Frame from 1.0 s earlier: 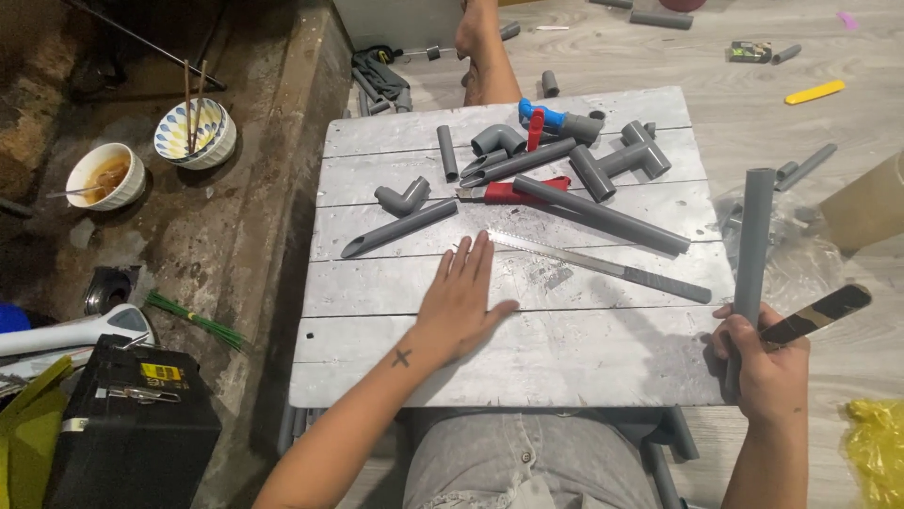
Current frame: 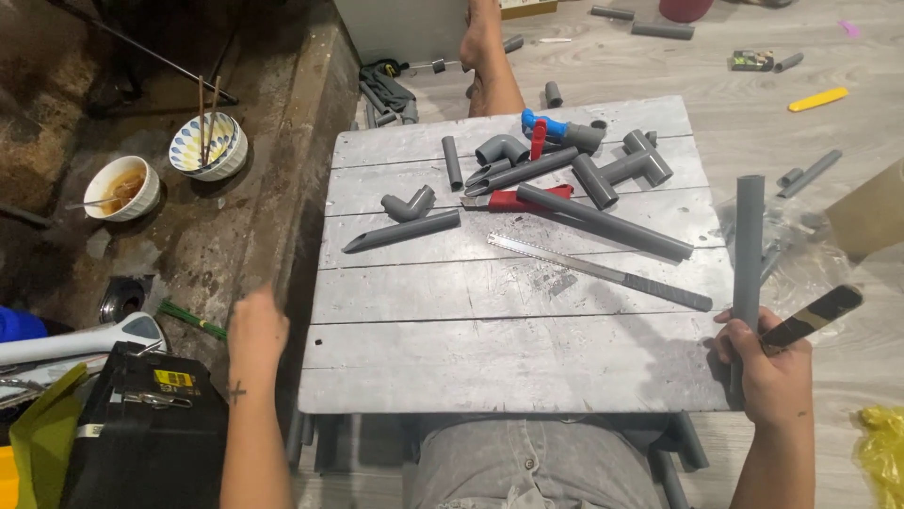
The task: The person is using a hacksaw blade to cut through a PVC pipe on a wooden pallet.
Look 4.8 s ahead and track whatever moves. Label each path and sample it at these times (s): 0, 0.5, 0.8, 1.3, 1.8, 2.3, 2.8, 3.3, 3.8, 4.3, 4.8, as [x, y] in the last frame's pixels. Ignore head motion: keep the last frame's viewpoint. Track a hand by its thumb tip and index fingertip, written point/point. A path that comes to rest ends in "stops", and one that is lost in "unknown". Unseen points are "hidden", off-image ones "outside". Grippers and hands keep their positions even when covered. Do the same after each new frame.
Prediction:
grey PVC pipe with slanted tip: [403, 232] [413, 227] [414, 231] [416, 229] [452, 212] [515, 183] stops
grey PVC elbow fitting: [408, 206] [408, 206] [408, 206] [408, 206] [416, 194] [389, 198] stops
left hand: [270, 315]/[271, 292] [368, 227]/[363, 215] [419, 249]/[409, 255] [484, 259]/[479, 229] [441, 222]/[441, 212] [528, 243]/[517, 204] [479, 257]/[456, 208] [418, 260]/[398, 218] [273, 275]/[270, 254] [263, 257]/[272, 245] [269, 245]/[274, 219]

